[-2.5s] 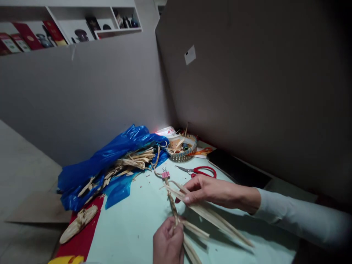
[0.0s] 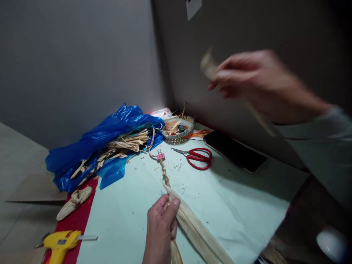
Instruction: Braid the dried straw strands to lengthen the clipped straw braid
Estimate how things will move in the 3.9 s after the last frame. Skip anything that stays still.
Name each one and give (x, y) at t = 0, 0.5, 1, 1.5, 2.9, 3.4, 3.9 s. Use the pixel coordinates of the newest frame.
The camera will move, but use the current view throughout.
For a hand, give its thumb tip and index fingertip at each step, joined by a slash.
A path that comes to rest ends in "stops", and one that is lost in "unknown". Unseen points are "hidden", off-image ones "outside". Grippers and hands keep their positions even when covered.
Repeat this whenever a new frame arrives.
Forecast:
straw braid with loose strands: (167, 185) (168, 182) (170, 187) (171, 189) (175, 188) (174, 191) (170, 190)
dried straw strip: (239, 94) (195, 125) stops
left hand: (182, 195)/(178, 206) (182, 195)/(181, 203) (182, 196)/(181, 194) (182, 196)/(183, 191) (184, 199)/(185, 214) (183, 200)/(185, 204) (179, 202)/(176, 194)
right hand: (213, 92)/(203, 96) (174, 194)/(178, 198) (193, 200)/(194, 202) (184, 200)/(189, 204) (197, 220)/(187, 226) (185, 220)/(181, 222) (175, 203)/(174, 207)

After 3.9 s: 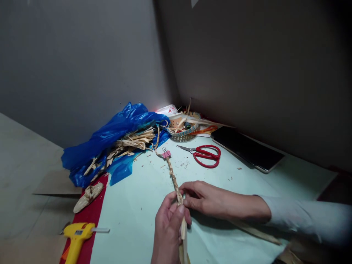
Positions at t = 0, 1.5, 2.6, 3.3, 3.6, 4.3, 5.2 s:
left hand: (186, 201)/(182, 192) (186, 205)/(191, 216) unknown
right hand: (182, 202)/(181, 205) (185, 203)/(189, 208) (187, 204)/(191, 205) (194, 200)/(204, 208) (195, 204)/(204, 213) (201, 223)/(202, 225) (189, 206)/(201, 218)

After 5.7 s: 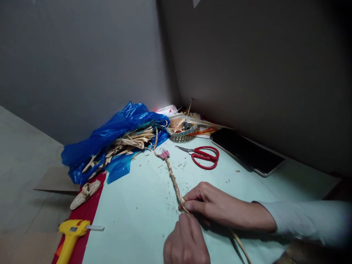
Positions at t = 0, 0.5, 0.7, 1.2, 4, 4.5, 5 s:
left hand: (186, 221)/(193, 217) (178, 212)/(177, 209) (190, 204)/(191, 205) (191, 206)/(186, 223) unknown
right hand: (186, 208)/(203, 217) (182, 209)/(191, 222) (184, 211)/(191, 226) (193, 208)/(199, 215) (190, 216)/(195, 230) (193, 216)/(192, 231) (199, 234)/(199, 239)

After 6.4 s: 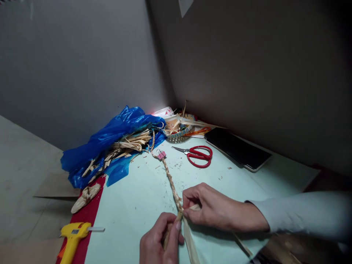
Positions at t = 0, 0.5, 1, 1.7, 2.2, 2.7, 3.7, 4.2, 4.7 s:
right hand: (189, 215)/(192, 218) (192, 214)/(193, 222) (186, 216)/(189, 219) (191, 211)/(195, 219) (203, 234)/(195, 241) (200, 250)/(197, 251) (188, 218)/(195, 231) (193, 222)/(210, 232) (189, 223)/(194, 241)

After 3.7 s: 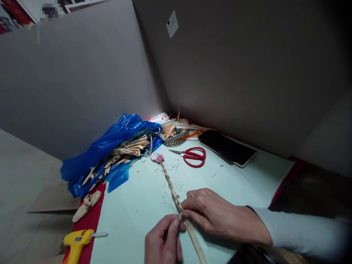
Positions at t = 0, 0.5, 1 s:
right hand: (185, 213)/(193, 225) (190, 216)/(205, 222) (186, 217)/(191, 232)

